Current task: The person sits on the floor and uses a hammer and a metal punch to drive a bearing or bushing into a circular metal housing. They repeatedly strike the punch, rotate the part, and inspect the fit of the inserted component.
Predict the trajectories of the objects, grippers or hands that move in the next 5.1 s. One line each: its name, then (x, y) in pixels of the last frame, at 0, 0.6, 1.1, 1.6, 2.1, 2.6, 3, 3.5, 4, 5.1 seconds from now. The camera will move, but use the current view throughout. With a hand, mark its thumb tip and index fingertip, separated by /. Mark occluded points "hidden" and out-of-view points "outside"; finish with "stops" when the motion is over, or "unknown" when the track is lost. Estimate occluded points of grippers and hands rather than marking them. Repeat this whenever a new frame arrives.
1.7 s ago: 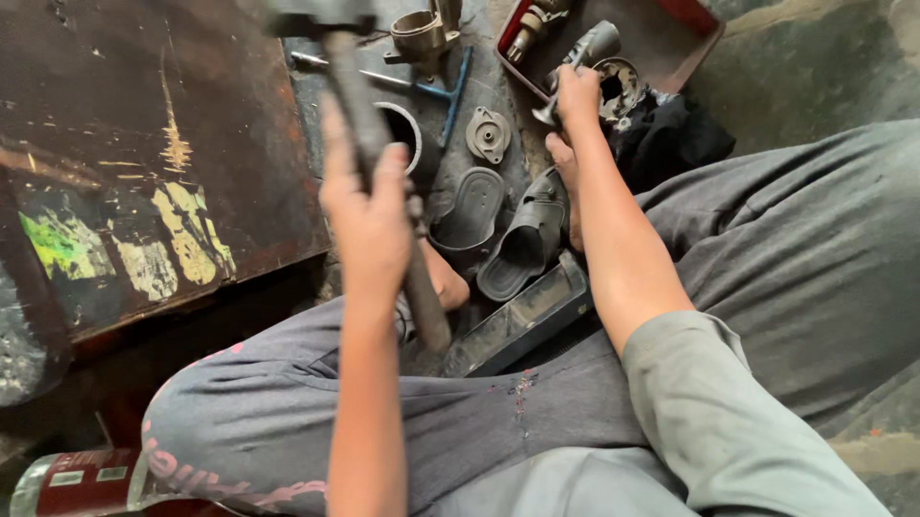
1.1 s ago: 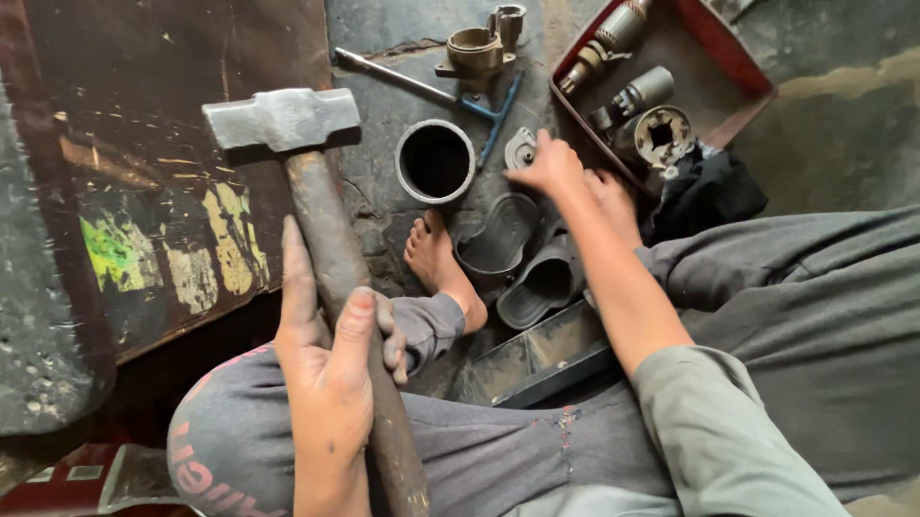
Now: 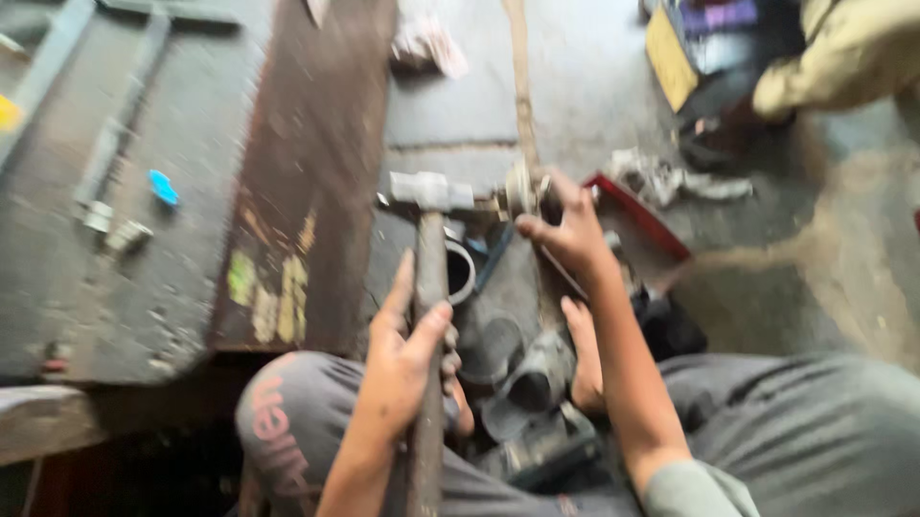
hammer with wooden handle: (430, 273) (425, 281) (454, 276) (480, 321) (492, 294) (492, 259) (474, 319) (492, 317) (488, 283) (499, 269)
round metal housing with two ears: (523, 195) (512, 275) stops
valve-shaped metal punch: (561, 270) (540, 248) (530, 236) (511, 265) (518, 274) (532, 279) (522, 268) (514, 269) stops
left hand: (446, 313)/(412, 253) (433, 324)/(410, 276) (470, 304)/(439, 260) (497, 335)/(474, 324) (498, 302)/(499, 301) (518, 283)/(499, 249) (491, 341)/(457, 301) (509, 331)/(499, 339) (506, 298)/(489, 308) (509, 278)/(497, 278)
right hand: (517, 230)/(533, 180) (492, 296)/(522, 256) (524, 216)/(532, 225) (503, 258)/(510, 261) (511, 267)/(514, 268) (521, 266)/(526, 266) (514, 262)/(518, 261) (504, 263)/(514, 267) stops

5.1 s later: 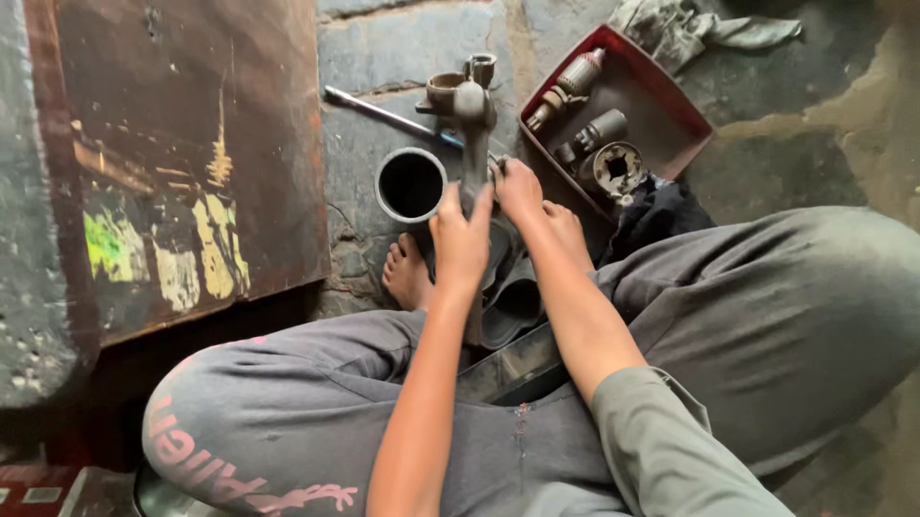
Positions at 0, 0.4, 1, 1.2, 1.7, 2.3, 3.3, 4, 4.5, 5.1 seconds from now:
hammer with wooden handle: (474, 172) (465, 175) (484, 181) (482, 195) (432, 142) (474, 184) (485, 209) (379, 163) outside outside
valve-shaped metal punch: (499, 162) (513, 159) (533, 161) (540, 161) (556, 163) (499, 163) hidden (497, 181) (490, 191) (494, 193)
left hand: (487, 183)/(474, 182) (482, 187)/(469, 190) (496, 200)/(475, 184) (496, 213)/(470, 215) (443, 148)/(448, 164) (490, 198)/(479, 201) (497, 220)/(472, 224) (395, 170)/(402, 174) outside outside
right hand: (488, 160)/(495, 161) (506, 144)/(509, 155) (498, 156)/(495, 154) (498, 172)/(499, 167) (560, 141)/(540, 154) (490, 160)/(500, 161) (490, 170)/(491, 162) (492, 174)/(499, 178) (485, 178)/(491, 182) (488, 182)/(493, 183)

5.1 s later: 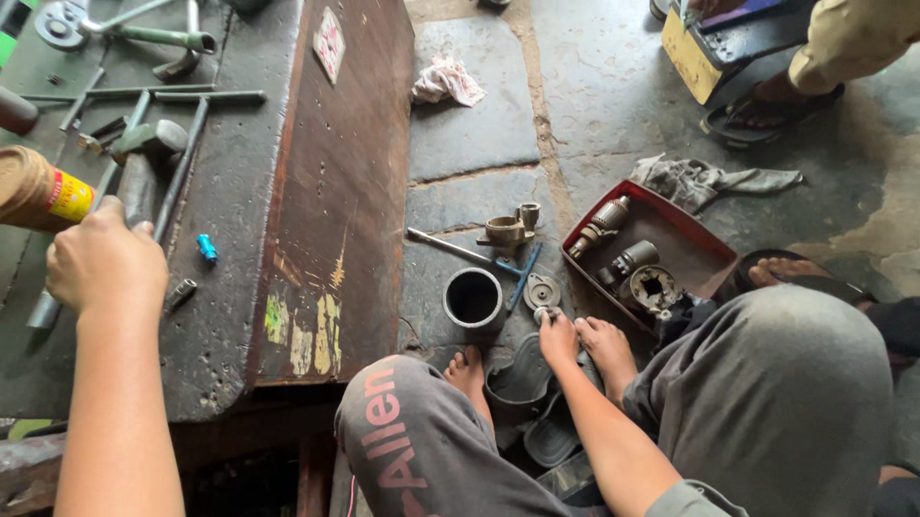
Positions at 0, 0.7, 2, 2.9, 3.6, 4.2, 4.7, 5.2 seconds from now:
hammer with wooden handle: (137, 198) (150, 229) stops
left hand: (148, 228)/(122, 223) (549, 279)/(513, 202) (554, 294)/(517, 220) (552, 302)/(519, 227) (553, 301)/(516, 227) (550, 299)/(514, 227) stops

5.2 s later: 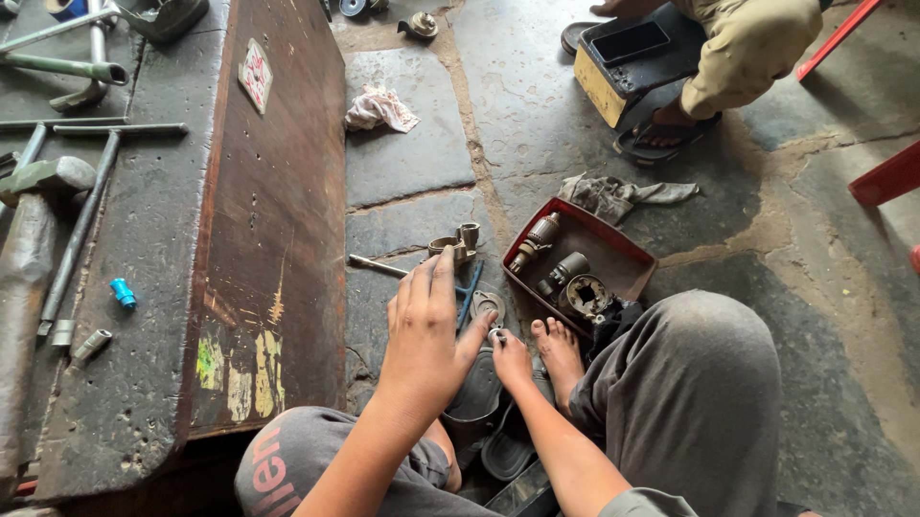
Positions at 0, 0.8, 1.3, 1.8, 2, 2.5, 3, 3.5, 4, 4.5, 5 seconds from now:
round metal housing with two ears: (487, 306) (487, 306) (487, 306) (487, 306) (487, 306) (487, 306) (487, 306) (487, 306) (487, 306) (472, 307) (470, 251)
valve-shaped metal punch: (497, 336) (524, 331) (527, 337) (526, 337) (526, 337) (528, 308) (508, 290) (522, 280) (537, 270) (527, 278) (515, 288)
left hand: (491, 313)/(445, 247) (475, 301)/(420, 236) (475, 301)/(419, 234) (482, 309)/(431, 238) (488, 312)/(437, 239) (469, 298)/(408, 232) (443, 288)/(372, 223) (442, 294)/(374, 230) (432, 301)/(362, 239) (413, 280)/(373, 227) (443, 257)/(406, 210)
right hand: (491, 332)/(494, 330) (518, 322)/(527, 323) (525, 326)/(536, 318) (519, 326)/(533, 318) (522, 325)/(536, 317) (524, 288)/(531, 296) (492, 290)/(502, 291) (484, 306)/(500, 311) (530, 272)/(534, 273) (474, 327)/(493, 294) (520, 229)/(498, 261)

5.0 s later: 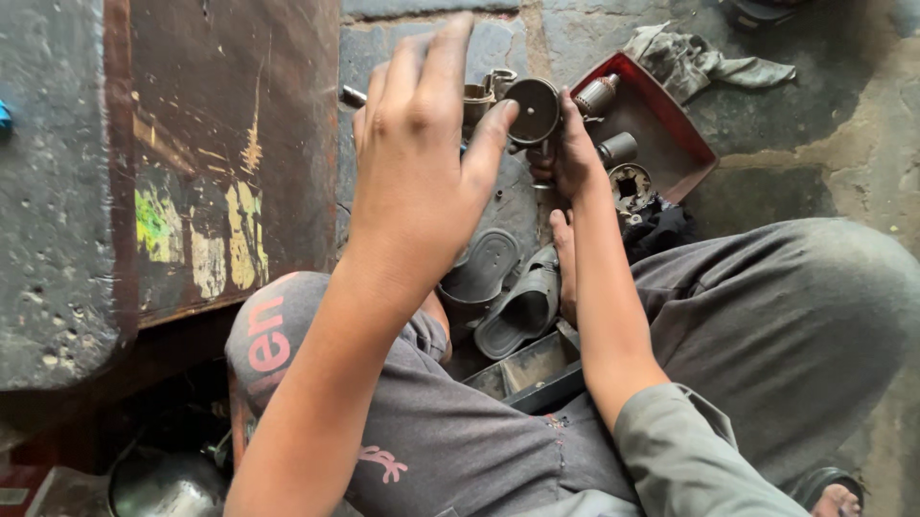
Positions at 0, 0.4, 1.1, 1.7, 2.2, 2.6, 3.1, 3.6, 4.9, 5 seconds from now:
round metal housing with two ears: (529, 111) (616, 58) hidden hidden hidden (539, 214) (442, 110) (471, 92) (513, 193) (513, 193)
valve-shaped metal punch: (545, 162) (546, 163) (749, 93) (623, 213) (640, 205) (699, 158) (585, 165) (553, 167) (549, 199) (547, 196)
left hand: (501, 116)/(461, 25) (515, 82)/(482, 25) (541, 153)/(547, 103) (445, 189)/outside (443, 216)/outside (445, 148)/outside (380, 98)/(406, 18) (434, 26)/(461, 42) (472, 163)/(484, 178) (469, 165)/(483, 180)
right hand: (570, 86)/(531, 124) (651, 31)/(530, 65) (747, 154)/(636, 73) (503, 261)/(556, 137) (550, 236)/(582, 117) (596, 138)/(584, 112) (493, 187)/(505, 186) (541, 128)/(535, 131) (544, 177)/(550, 181) (540, 176)/(545, 181)

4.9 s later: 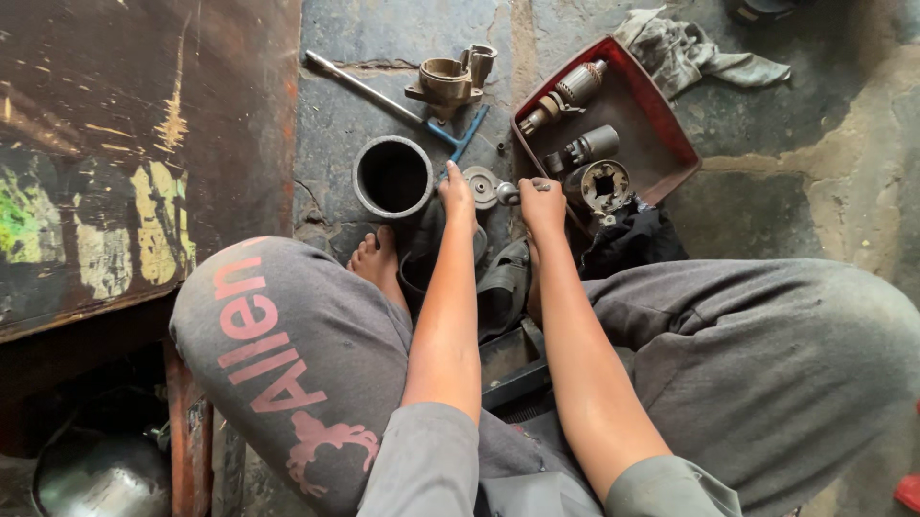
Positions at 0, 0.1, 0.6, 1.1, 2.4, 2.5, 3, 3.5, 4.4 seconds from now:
hammer with wooden handle: hidden hidden hidden hidden hidden outside (84, 210) (307, 219) (463, 190)
valve-shaped metal punch: (523, 191) (521, 188) (505, 185) (502, 174) (489, 164) (491, 165) (502, 162) (502, 167) (494, 161)
left hand: (445, 146)/(459, 162) (441, 148)/(458, 164) (445, 146)/(458, 152) (488, 187)/(469, 194) unknown
right hand: (519, 167)/(526, 171) (515, 166)/(521, 171) (494, 166)/(503, 172) (493, 157)/(507, 157) (475, 153)/(486, 157) (477, 156)/(487, 158) (499, 150)/(503, 160) (496, 157)/(505, 161) (484, 157)/(489, 159)

